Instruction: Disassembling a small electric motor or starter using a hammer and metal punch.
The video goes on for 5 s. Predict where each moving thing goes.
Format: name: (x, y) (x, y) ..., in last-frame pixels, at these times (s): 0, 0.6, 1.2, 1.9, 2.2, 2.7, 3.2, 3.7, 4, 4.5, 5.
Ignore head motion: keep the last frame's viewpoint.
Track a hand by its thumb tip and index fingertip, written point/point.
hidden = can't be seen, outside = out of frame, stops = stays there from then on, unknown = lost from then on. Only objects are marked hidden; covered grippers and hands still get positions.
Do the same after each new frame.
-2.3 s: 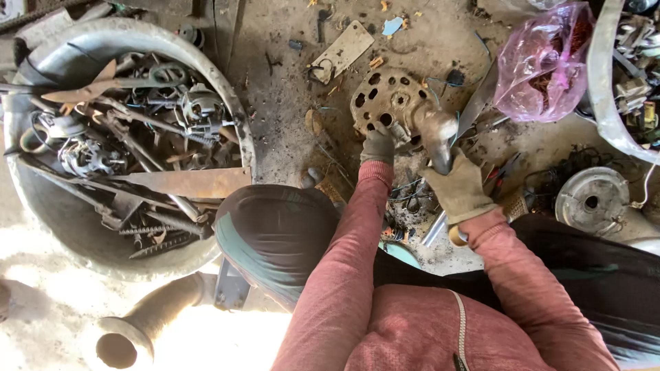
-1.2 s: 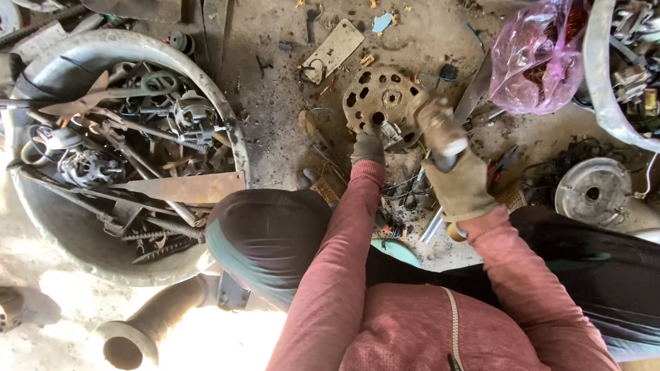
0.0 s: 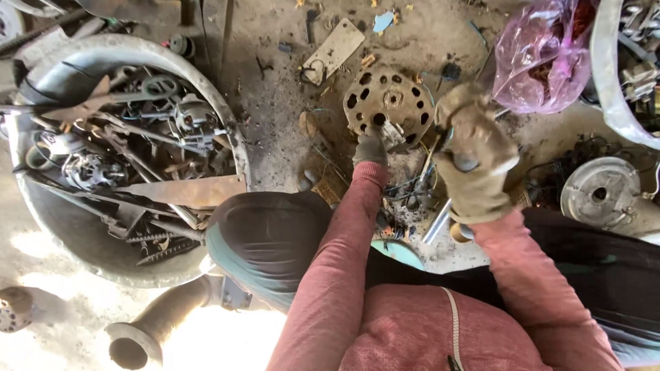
hammer with metal handle: (474, 144) (496, 145) (511, 134) (492, 135) (443, 171) (435, 152) (464, 155) (466, 136) (430, 165) (428, 126) (444, 137)
small silver cylindrical motor: (391, 134) (388, 131) (388, 134) (387, 134) (387, 137) (385, 134) (383, 137) (386, 140) (385, 142) (390, 116) (465, 139)
left hand: (375, 144)/(367, 133) (375, 139)/(367, 133) (378, 149)/(371, 140) (391, 151)/(370, 143) (378, 151)/(372, 142) (383, 150)/(373, 144) (375, 158)/(370, 153) (389, 160)/(375, 151) (385, 161)/(374, 157) (401, 147)/(401, 139) (460, 192)/(492, 145)
right hand: (430, 139)/(445, 117) (451, 146)/(466, 137) (459, 145)/(485, 126) (449, 156)/(466, 141) (440, 179)/(444, 176) (427, 171)/(432, 161) (437, 156)/(457, 137) (443, 162)/(462, 141) (440, 183)/(452, 178) (424, 135)/(442, 132) (490, 132)/(477, 115)

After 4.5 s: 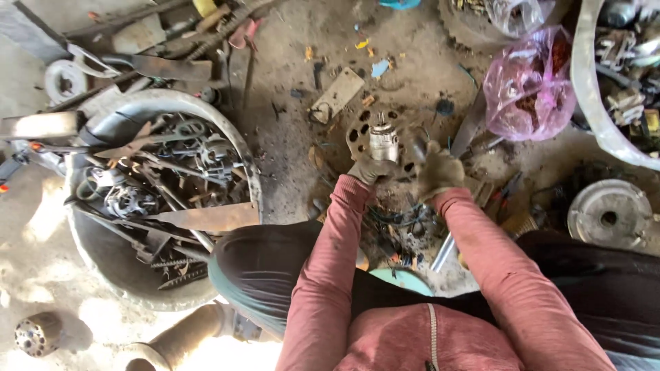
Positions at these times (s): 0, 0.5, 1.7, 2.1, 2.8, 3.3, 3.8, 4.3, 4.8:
hammer with metal handle: (419, 150) (421, 154) (421, 154) (421, 154) (421, 154) (421, 154) (421, 154) (407, 161) (428, 162)
small silver cylindrical motor: (384, 144) (441, 155) (507, 197) (507, 213) (527, 213) (522, 197) (496, 168) (364, 144) (391, 156)
left hand: (395, 170)/(396, 164) (442, 201)/(465, 159) (518, 216)/(512, 173) (513, 266)/(538, 201) (530, 260)/(547, 241) (526, 229)/(537, 216) (497, 215)/(514, 166) (377, 156)/(367, 154) (392, 164)/(384, 159)
right hand: (418, 160)/(435, 156) (467, 149)/(455, 137) (483, 211)/(521, 160) (515, 262)/(540, 170) (559, 246)/(511, 170) (562, 214)/(509, 158) (484, 197)/(499, 151) (407, 187)/(422, 161) (428, 186)/(436, 176)

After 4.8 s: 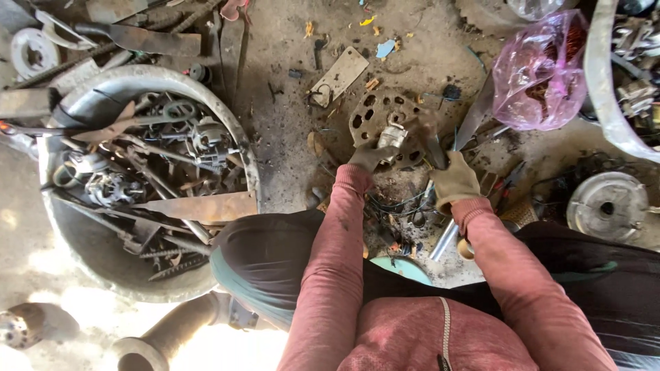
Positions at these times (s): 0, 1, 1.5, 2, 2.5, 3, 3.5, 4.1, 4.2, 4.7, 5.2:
hammer with metal handle: (434, 147) (434, 157) (427, 159) (431, 152) (435, 158) (571, 152) (498, 109) (436, 158) (448, 144) (504, 142) (593, 139)
left hand: (394, 149)/(385, 143) (403, 160)/(388, 137) (392, 162)/(381, 129) (395, 156)/(380, 129) (393, 154)/(370, 123) (392, 157)/(364, 124) (394, 160)/(372, 128) (396, 158)/(363, 122) (397, 158)/(364, 123) (394, 157)/(376, 124) (391, 156)/(374, 124)
right hand: (433, 173)/(442, 162) (427, 191)/(431, 186) (422, 188)/(437, 187) (419, 186)/(435, 184) (422, 184)/(431, 176) (439, 160)/(451, 147) (466, 150)/(474, 146) (424, 188)/(435, 181) (437, 183)/(447, 184) (518, 92)/(533, 88) (539, 129)/(549, 116)

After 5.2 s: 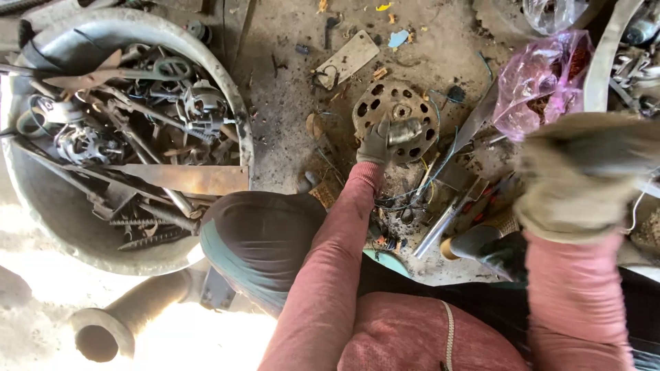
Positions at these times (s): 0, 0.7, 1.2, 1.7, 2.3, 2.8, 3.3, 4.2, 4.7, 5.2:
hammer with metal handle: (619, 149) (499, 130) (623, 157) (516, 123) (456, 170) (456, 170) (456, 170) hidden hidden hidden
small silver cylindrical motor: (404, 131) (404, 126) (405, 131) (471, 72) (471, 72) (484, 59) (469, 93) (475, 184) (477, 192) (484, 192)
left hand: (397, 147)/(386, 111) (396, 146)/(385, 113) (397, 148)/(381, 114) (395, 146)/(384, 118) (408, 145)/(389, 111) (408, 160)/(387, 122) (445, 145)/(451, 99) (548, 247)/(556, 199) (527, 252)/(538, 219) (542, 250)/(549, 209)
right hand: (563, 134)/(576, 122) (441, 176)/(447, 168) (442, 160)/(453, 170) (478, 161)/(484, 162) (477, 117)/(493, 118) (471, 42)/(477, 46) (475, 115)/(498, 76) (569, 236)/(560, 202) (598, 245)/(566, 219) (601, 240)/(568, 211)

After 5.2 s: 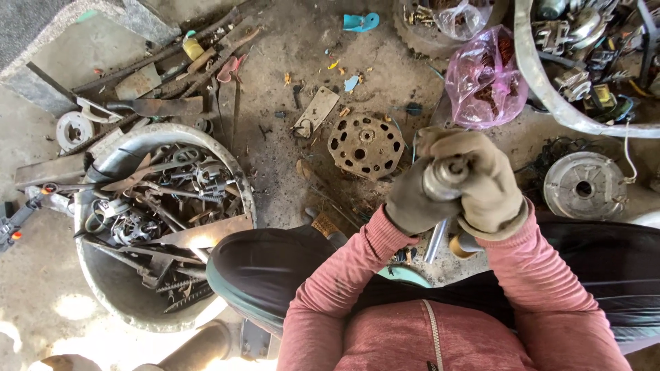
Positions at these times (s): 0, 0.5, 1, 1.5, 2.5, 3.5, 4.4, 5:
small silver cylindrical motor: (443, 179) (442, 199) (446, 189) (432, 178) (440, 180) (449, 153) (425, 143) (363, 160)
left hand: (466, 205)/(457, 166) (461, 200)/(428, 161) (443, 196)/(428, 163) (451, 206)/(418, 144) (397, 169)/(427, 160) (413, 182)/(439, 166) (395, 168)/(399, 164) (376, 174)/(361, 156)
right hand: (456, 168)/(434, 155) (515, 217)/(440, 172) (503, 194)/(469, 171) (524, 165)/(467, 143) (504, 147)/(458, 154) (493, 115)/(466, 124) (485, 133)/(442, 123) (429, 140)/(433, 136)

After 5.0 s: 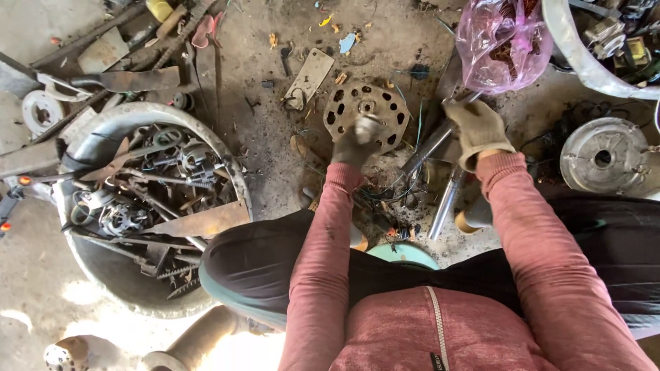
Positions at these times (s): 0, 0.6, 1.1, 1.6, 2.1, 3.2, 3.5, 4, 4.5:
hammer with metal handle: (433, 142) (448, 140) (467, 140) (405, 149) (402, 115) (414, 75) (409, 153) (414, 109) (396, 135)
small silver cylindrical motor: (366, 129) (378, 139) (382, 133) (386, 134) (389, 130) (383, 133) (393, 144) (379, 130) (372, 127)
left hand: (381, 149)/(365, 128) (380, 152)/(358, 129) (380, 151)/(362, 134) (373, 144)/(365, 133) (372, 130)/(365, 136) (375, 149)/(359, 136) (377, 144)/(364, 129) (364, 144)/(358, 122) (375, 144)/(356, 122)
right hand: (443, 114)/(447, 107) (409, 158)/(421, 160) (444, 155)/(464, 160) (400, 177)/(415, 171) (389, 142)/(401, 130) (396, 118)/(410, 106) (406, 179)/(413, 166) (410, 144)/(429, 129) (392, 165)/(412, 156)

